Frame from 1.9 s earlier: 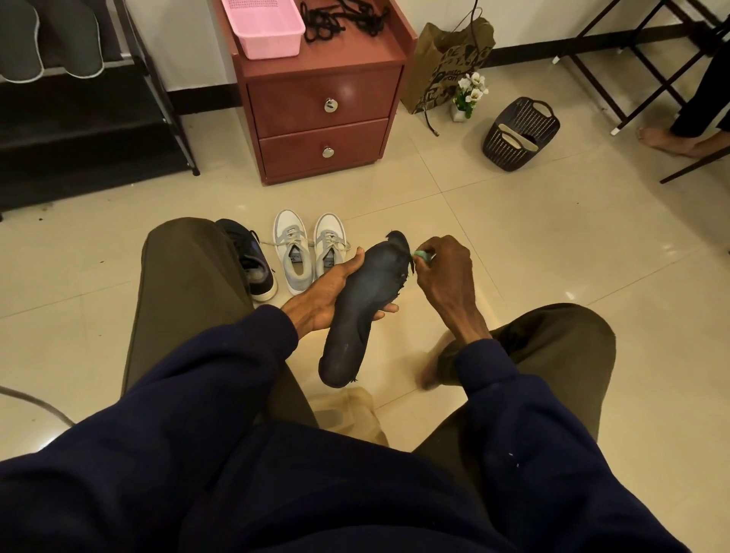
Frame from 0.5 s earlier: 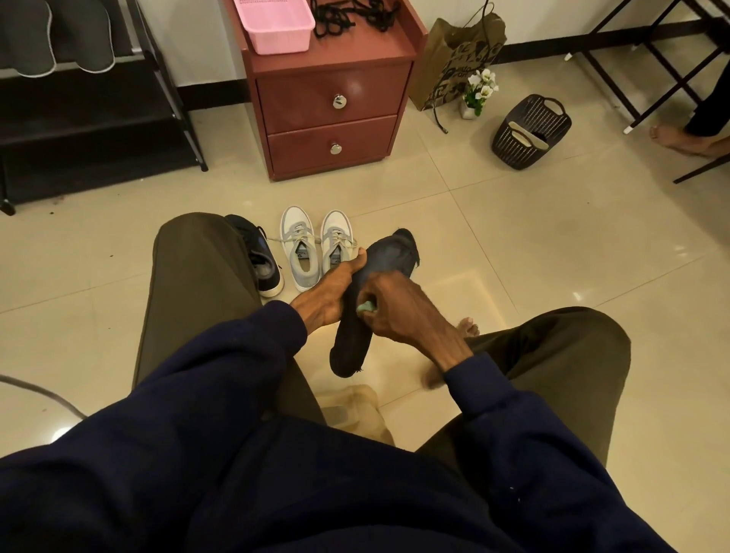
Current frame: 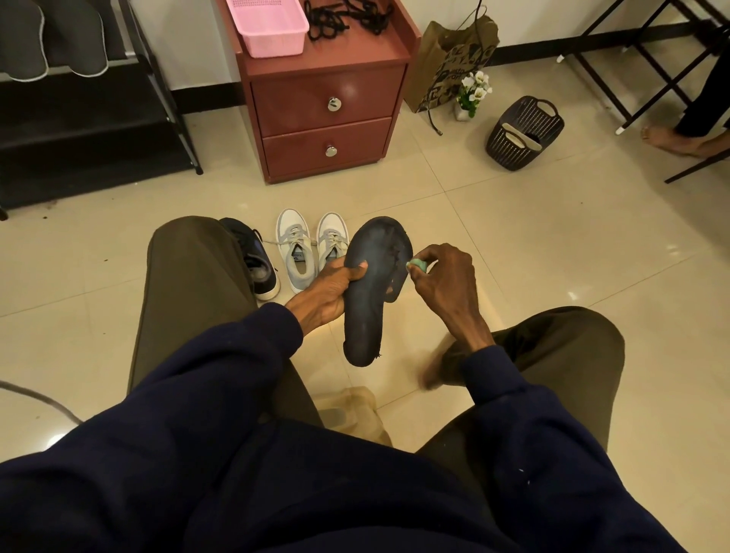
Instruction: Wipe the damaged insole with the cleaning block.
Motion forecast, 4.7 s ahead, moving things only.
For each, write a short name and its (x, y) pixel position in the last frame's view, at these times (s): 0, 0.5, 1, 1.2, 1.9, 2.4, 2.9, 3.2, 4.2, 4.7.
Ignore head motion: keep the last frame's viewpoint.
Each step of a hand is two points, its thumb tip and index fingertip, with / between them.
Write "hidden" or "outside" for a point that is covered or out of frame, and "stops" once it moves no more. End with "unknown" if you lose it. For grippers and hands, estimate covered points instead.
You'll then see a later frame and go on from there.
torn black insole: (370, 287) (360, 287) (371, 286) (373, 281) (367, 305) (372, 311) (371, 313) (371, 310) (368, 302) (366, 308)
small green cleaning block: (417, 265) (378, 273) (391, 271) (401, 264) (382, 277) (402, 257) (399, 265) (416, 255) (405, 269) (391, 281)
left hand: (370, 271)/(371, 264) (369, 261)/(364, 254) (377, 265)/(387, 263) (377, 276)/(387, 268) (385, 301)/(393, 268) (390, 313)/(403, 275) (390, 313)/(403, 275) (390, 313)/(401, 269) (378, 304)/(391, 261) (380, 302)/(387, 273)
right hand: (408, 268)/(414, 265) (371, 276)/(375, 272) (382, 277)/(384, 272) (400, 268)/(401, 262) (381, 279)/(381, 275) (400, 260)/(402, 256) (396, 269)/(397, 266) (413, 259)/(415, 257) (402, 272)/(401, 266) (389, 288)/(387, 283)

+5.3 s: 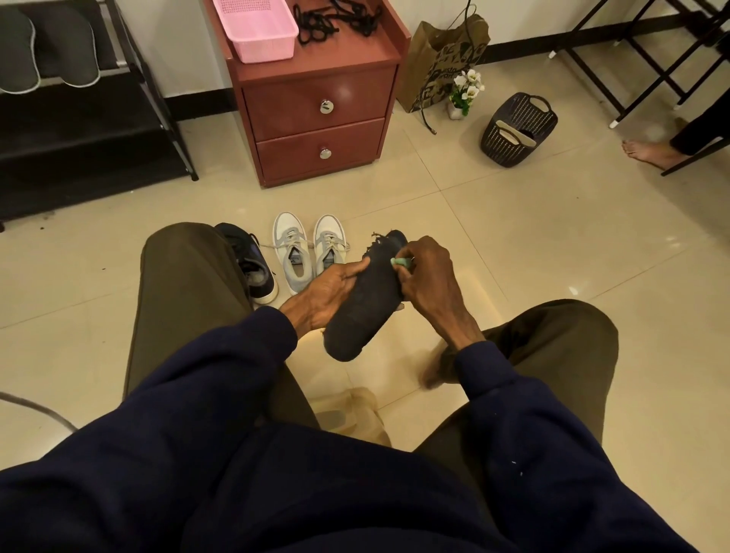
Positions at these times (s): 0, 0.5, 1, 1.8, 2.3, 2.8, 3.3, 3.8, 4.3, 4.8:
torn black insole: (368, 299) (363, 303) (360, 302) (361, 289) (371, 277) (377, 262) (374, 261) (367, 260) stops
small green cleaning block: (400, 262) (384, 264) (361, 292) (376, 290) (405, 267) (374, 272) (343, 295) (340, 297) (342, 302) (366, 291)
left hand: (376, 266)/(395, 273) (373, 266)/(390, 280) (367, 263)/(380, 272) (359, 253)/(375, 260) (365, 263)/(379, 273) (371, 263)/(385, 272) (360, 260)/(371, 272) (354, 251)/(365, 257) stops
right hand: (399, 266)/(399, 264) (377, 273)/(379, 267) (357, 296)/(357, 293) (374, 296)/(376, 293) (399, 275)/(398, 269) (367, 274)/(370, 271) (340, 301)/(341, 294) (338, 300)/(341, 294) (344, 302)/(346, 297) (361, 296)/(364, 290)

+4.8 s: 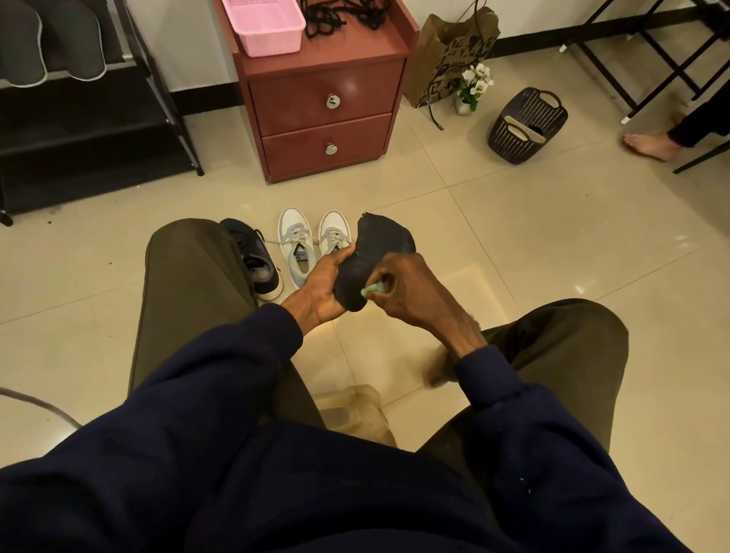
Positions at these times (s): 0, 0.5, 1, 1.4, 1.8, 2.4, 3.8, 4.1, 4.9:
torn black insole: (370, 260) (375, 267) (384, 276) (408, 243) (409, 246) (385, 243) (379, 241) stops
torn black insole: hidden hidden hidden hidden (415, 212) (415, 212) (415, 212) (426, 218) (443, 121)
small green cleaning block: (372, 290) (376, 276) (405, 269) (405, 282) (409, 283) (413, 283) (411, 288) (423, 271) (427, 197)
left hand: (360, 250)/(372, 254) (378, 262)/(394, 268) (383, 265)/(401, 273) (397, 273)/(408, 264) (394, 266)/(401, 258) (366, 263)/(375, 252) (400, 287)/(385, 271) (408, 280)/(404, 267) (404, 184)/(426, 197)
right hand: (367, 294)/(370, 289) (382, 273)/(383, 269) (398, 273)/(400, 271) (402, 284)/(405, 281) (416, 281)/(415, 281) (409, 281)/(410, 281) (409, 285)/(410, 286) (422, 268)/(425, 268) (425, 209)/(424, 200)

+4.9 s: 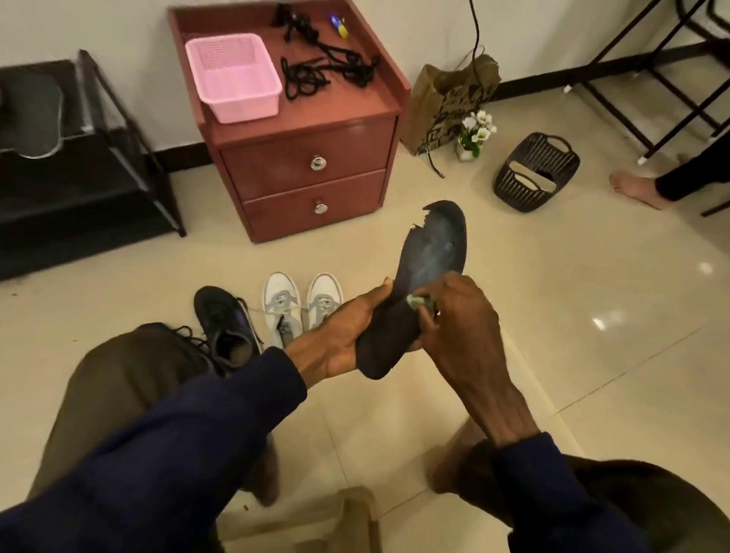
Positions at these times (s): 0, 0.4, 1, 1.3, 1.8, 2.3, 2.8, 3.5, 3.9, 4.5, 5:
torn black insole: (420, 283) (359, 393) (374, 377) (383, 362) (394, 373) (387, 391) (394, 390) (387, 381) (386, 365) (387, 353) (389, 352)
small green cleaning block: (419, 301) (383, 354) (351, 402) (370, 378) (366, 384) (422, 341) (418, 341) (396, 341) (381, 360) (402, 354) (367, 377)
left hand: (389, 284)/(416, 303) (359, 334)/(383, 346) (366, 328)/(391, 345) (374, 328)/(395, 344) (379, 338)/(397, 355) (385, 349)/(404, 364) (390, 346)/(411, 366) (385, 345)/(409, 367) (382, 339)/(403, 356) (373, 335)/(394, 346) (372, 336)/(392, 347)
right hand: (416, 316)/(414, 306) (381, 363)/(383, 355) (356, 404)/(354, 396) (370, 386)/(368, 376) (373, 382)/(372, 371) (418, 355)/(426, 340) (404, 351)/(406, 342) (394, 344)/(398, 337) (377, 364)/(382, 357) (396, 366)/(405, 353) (366, 385)/(368, 374)

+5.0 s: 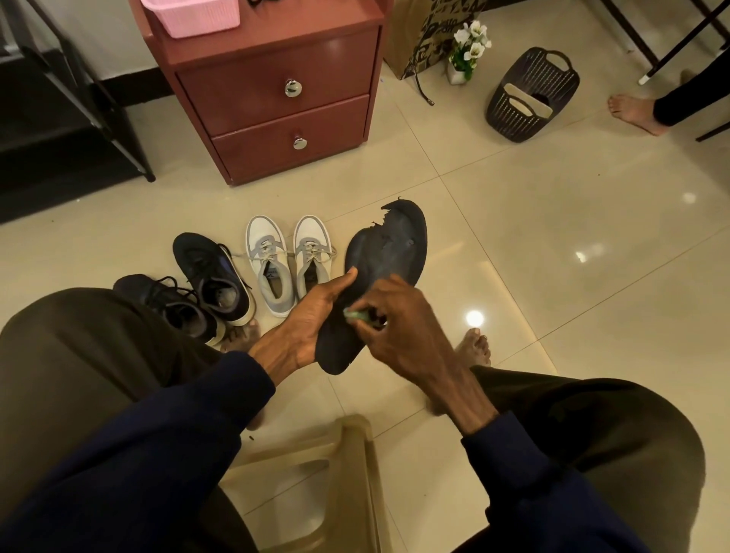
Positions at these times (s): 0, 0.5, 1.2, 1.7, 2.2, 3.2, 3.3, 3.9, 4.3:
torn black insole: (376, 280) (374, 280) (363, 268) (369, 271) (381, 297) (383, 305) (382, 303) (377, 292) (377, 290)
small green cleaning block: (357, 315) (374, 295) (345, 329) (384, 293) (414, 273) (426, 273) (427, 274) (422, 287) (409, 290)
left hand: (360, 275)/(382, 284) (359, 275)/(381, 282) (348, 264)/(371, 270) (354, 270)/(372, 272) (369, 288)/(393, 293) (373, 287)/(394, 302) (371, 285)/(393, 300) (363, 278)/(383, 288) (363, 274)/(383, 284)
right hand: (356, 323)/(358, 312) (371, 304)/(377, 293) (351, 327)/(352, 317) (377, 300)/(385, 290) (396, 284)/(403, 274) (419, 272)/(425, 269) (416, 273)/(421, 272) (409, 293)/(415, 283) (400, 291)/(406, 283)

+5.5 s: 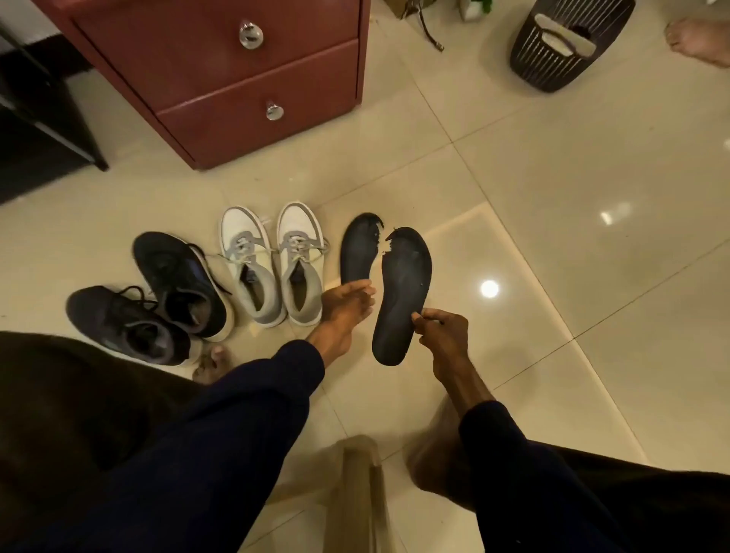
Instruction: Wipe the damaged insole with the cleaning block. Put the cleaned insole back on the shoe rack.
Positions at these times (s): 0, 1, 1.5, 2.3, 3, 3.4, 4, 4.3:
torn black insole: (358, 261) (361, 245) (274, 200) outside outside outside outside outside
torn black insole: (403, 294) (403, 252) (354, 190) outside outside outside outside outside
small green cleaning block: hidden hidden (408, 220) outside outside outside outside outside
left hand: (370, 296)/(373, 287) (360, 269)/(343, 254) (286, 256)/(257, 231) outside outside outside outside outside
right hand: (413, 314)/(414, 314) (416, 269)/(416, 268) (376, 216)/(376, 213) outside outside outside outside outside

